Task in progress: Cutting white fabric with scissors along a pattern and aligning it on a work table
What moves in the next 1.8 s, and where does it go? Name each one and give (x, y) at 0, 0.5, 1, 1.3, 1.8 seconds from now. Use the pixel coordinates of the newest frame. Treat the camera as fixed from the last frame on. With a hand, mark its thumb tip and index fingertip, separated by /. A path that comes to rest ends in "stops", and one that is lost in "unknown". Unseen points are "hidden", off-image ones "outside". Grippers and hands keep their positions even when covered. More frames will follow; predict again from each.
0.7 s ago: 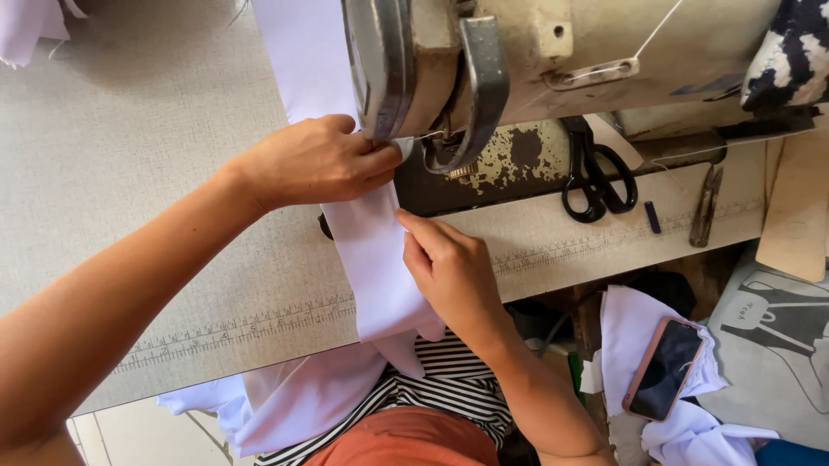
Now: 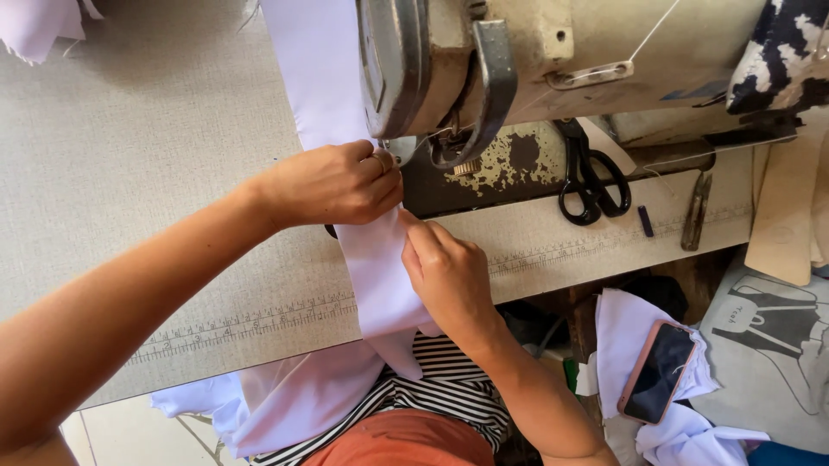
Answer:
long white fabric strip: (367, 228) (361, 217) (358, 220) (355, 211) (356, 213)
left hand: (383, 176)/(379, 187) (382, 236)/(391, 209) (375, 206)/(382, 176) (371, 190)/(373, 164) (360, 198)/(378, 169)
right hand: (415, 233)/(407, 221) (399, 245)/(392, 230) (396, 220)/(385, 198) (397, 205)/(386, 183) (390, 222)/(392, 227)

